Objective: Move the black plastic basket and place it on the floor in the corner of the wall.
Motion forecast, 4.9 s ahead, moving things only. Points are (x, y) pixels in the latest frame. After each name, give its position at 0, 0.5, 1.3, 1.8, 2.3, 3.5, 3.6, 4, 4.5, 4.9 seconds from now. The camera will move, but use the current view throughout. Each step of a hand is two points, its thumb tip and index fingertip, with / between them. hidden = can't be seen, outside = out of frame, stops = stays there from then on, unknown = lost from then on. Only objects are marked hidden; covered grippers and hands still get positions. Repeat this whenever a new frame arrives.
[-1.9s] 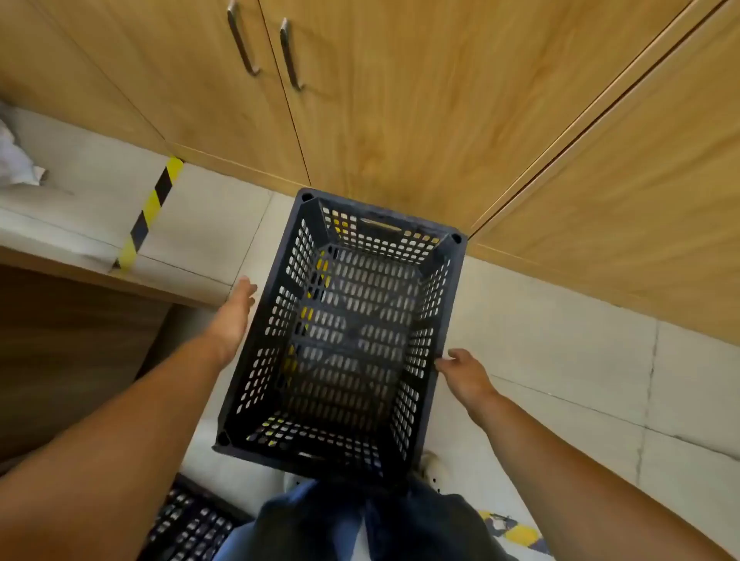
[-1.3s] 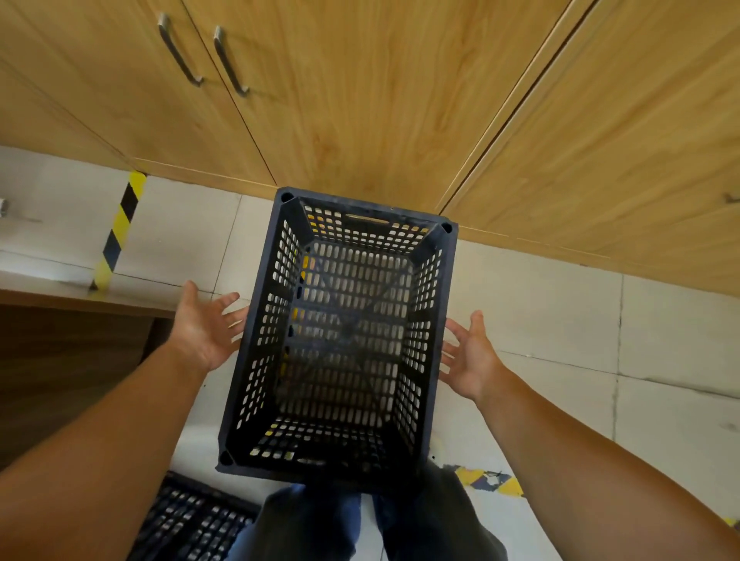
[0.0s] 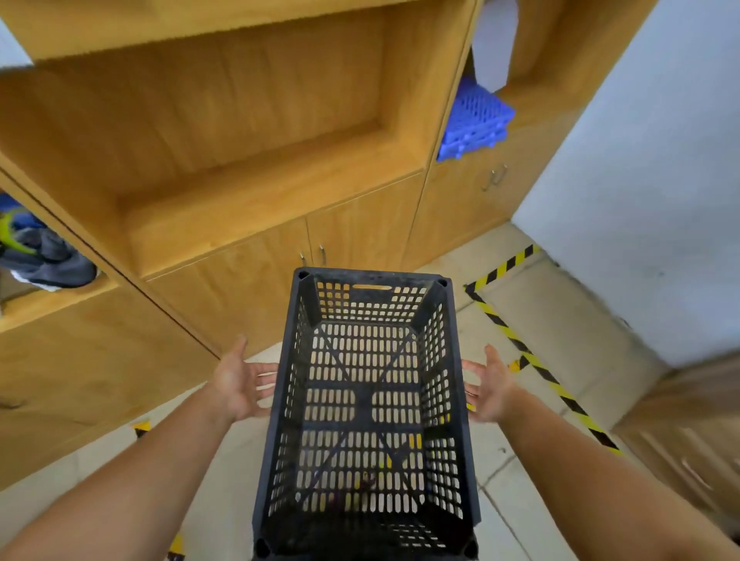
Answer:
black plastic basket: (365, 411) (472, 372) (570, 311) (610, 288) (621, 271) (560, 289) (560, 289) (558, 291) (564, 289) (566, 286)
left hand: (247, 333)/(288, 368) (416, 252)/(431, 297) (551, 191)/(554, 228) (597, 184)/(601, 217) (587, 192)/(592, 221) (543, 267)/(551, 281) (545, 269)/(554, 283) (538, 264)/(547, 278) (545, 221)/(542, 231) (542, 224)/(540, 236)
right hand: (487, 342)/(453, 363) (652, 353)/(605, 361) outside/(698, 298) outside/(724, 270) outside/(710, 243) (633, 243)/(612, 257) (633, 243)/(611, 256) (645, 254)/(625, 262) (659, 309)/(639, 321) (658, 304)/(636, 314)

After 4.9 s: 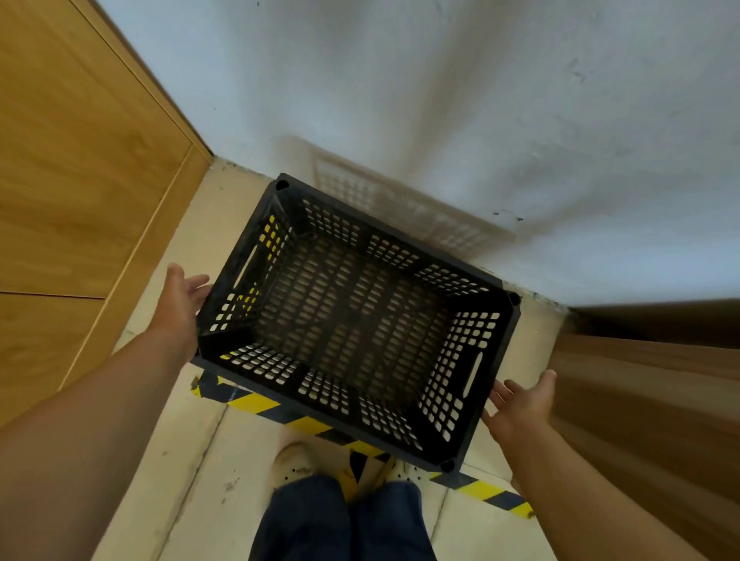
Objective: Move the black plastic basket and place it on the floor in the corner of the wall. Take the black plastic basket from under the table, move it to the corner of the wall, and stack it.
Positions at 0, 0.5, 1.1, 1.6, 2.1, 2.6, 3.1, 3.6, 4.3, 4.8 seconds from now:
black plastic basket: (356, 322) (355, 317) (358, 315) (453, 460) stops
left hand: (178, 266)/(215, 276) (164, 256)/(218, 274) (213, 256)/(244, 268) (414, 331)/(420, 348) outside unknown
right hand: (540, 367)/(501, 376) (536, 349)/(483, 348) (539, 349)/(495, 354) (655, 434)/(620, 431) outside unknown

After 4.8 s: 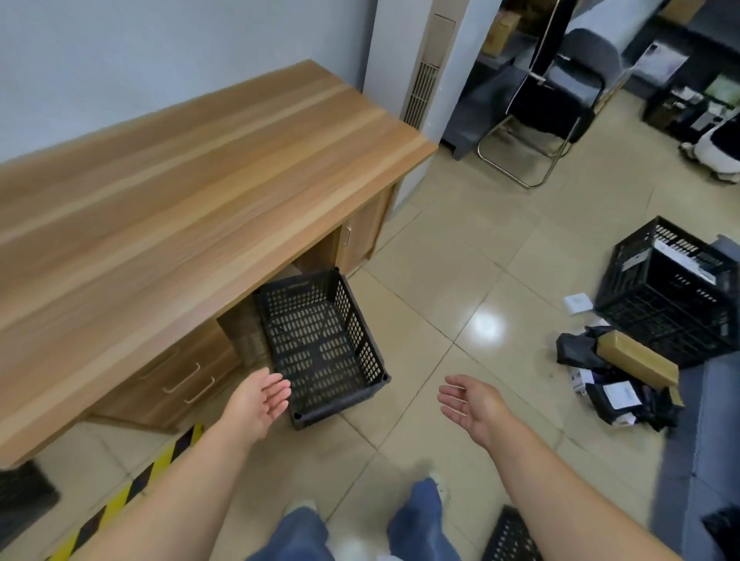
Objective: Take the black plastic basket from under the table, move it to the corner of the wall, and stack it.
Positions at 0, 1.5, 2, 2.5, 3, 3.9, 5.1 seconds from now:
black plastic basket: (320, 345) (317, 347) (319, 412) (306, 456) (305, 455) (312, 543) outside
left hand: (269, 372)/(284, 377) (355, 414)/(342, 392) (326, 499)/(316, 473) (282, 559)/(267, 537) outside outside unknown
right hand: (451, 382)/(444, 383) (395, 366)/(392, 369) (371, 396)/(369, 400) (341, 380)/(340, 386) (325, 368)/(325, 376) (327, 395)/(328, 423) outside

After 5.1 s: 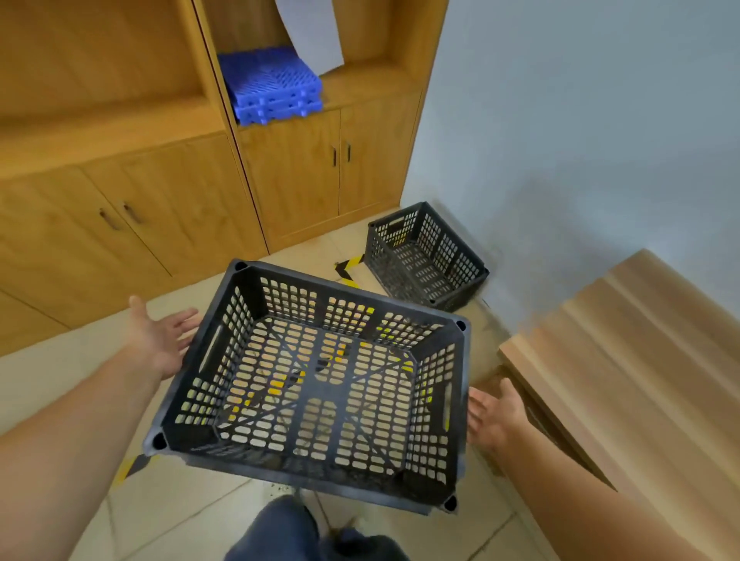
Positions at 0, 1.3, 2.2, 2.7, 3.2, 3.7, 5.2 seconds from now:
black plastic basket: (320, 387) (353, 158) (413, 116) (440, 136) (454, 155) (453, 159) (439, 171)
left hand: (140, 295)/(203, 310) (280, 101)/(306, 134) (368, 85)/(380, 114) (395, 108)/(403, 133) (415, 124)/(419, 145) (415, 133)/(418, 152) (395, 180)/(400, 160)
right hand: (502, 379)/(456, 392) (476, 207)/(448, 217) (506, 185)/(478, 195) (514, 202)/(489, 205) (515, 217)/(496, 225) (512, 220)/(494, 230) (451, 232)/(475, 240)

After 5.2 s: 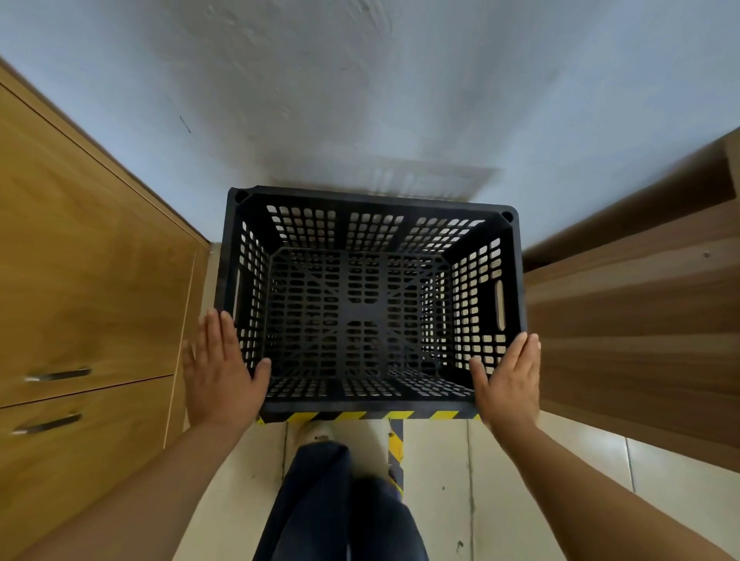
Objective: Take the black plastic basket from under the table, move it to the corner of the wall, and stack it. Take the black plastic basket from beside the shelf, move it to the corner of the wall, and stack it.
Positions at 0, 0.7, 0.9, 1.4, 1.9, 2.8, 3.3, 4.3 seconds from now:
black plastic basket: (364, 303) (382, 336) (382, 341) (376, 319) (380, 299) (399, 277) (443, 287) hidden
left hand: (264, 359)/(219, 314) (288, 365)/(243, 320) (371, 390)/(343, 340) (367, 383)/(345, 343) (320, 273)/(293, 226) (338, 226)/(345, 172) (695, 384)/(691, 348) outside
right hand: (475, 357)/(523, 336) (472, 366)/(516, 343) (412, 387)/(438, 347) (404, 385)/(419, 363) (443, 297)/(470, 259) (495, 256)/(532, 210) (715, 466)/(721, 435) unknown

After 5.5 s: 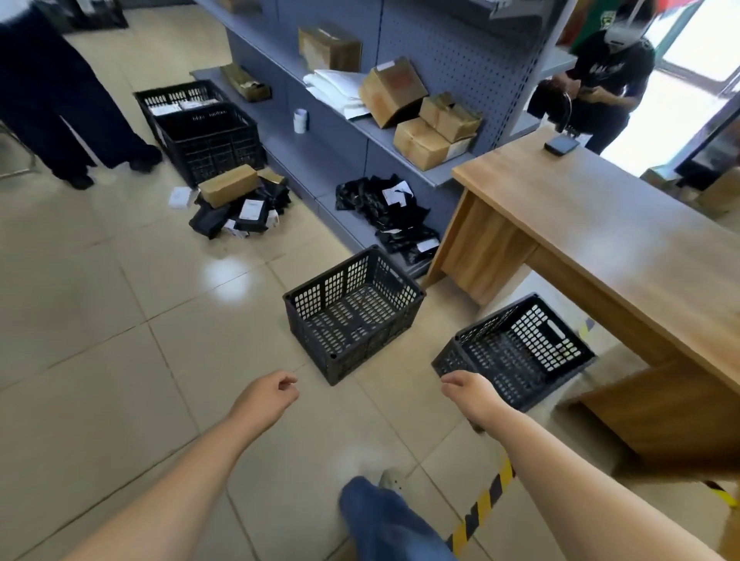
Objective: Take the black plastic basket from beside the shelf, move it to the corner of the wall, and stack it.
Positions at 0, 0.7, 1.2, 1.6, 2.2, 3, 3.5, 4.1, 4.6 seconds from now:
black plastic basket: (354, 312) (354, 312) (354, 312) (354, 312) (354, 312) (354, 320) (332, 310) (284, 321) (258, 367)
left hand: (295, 392)/(296, 384) (331, 309)/(326, 309) (316, 263)/(310, 269) (296, 274)/(305, 282) (288, 308)/(294, 314) (275, 298)/(290, 305) (228, 297)/(259, 296) (158, 364)/(205, 343) (210, 473)/(231, 427)
right hand: (443, 383)/(440, 379) (457, 270)/(455, 278) (431, 231)/(429, 237) (406, 237)/(403, 240) (390, 243)/(391, 254) (390, 231)/(387, 250) (370, 198)/(366, 223) (294, 177)/(300, 206) (196, 198)/(217, 230)

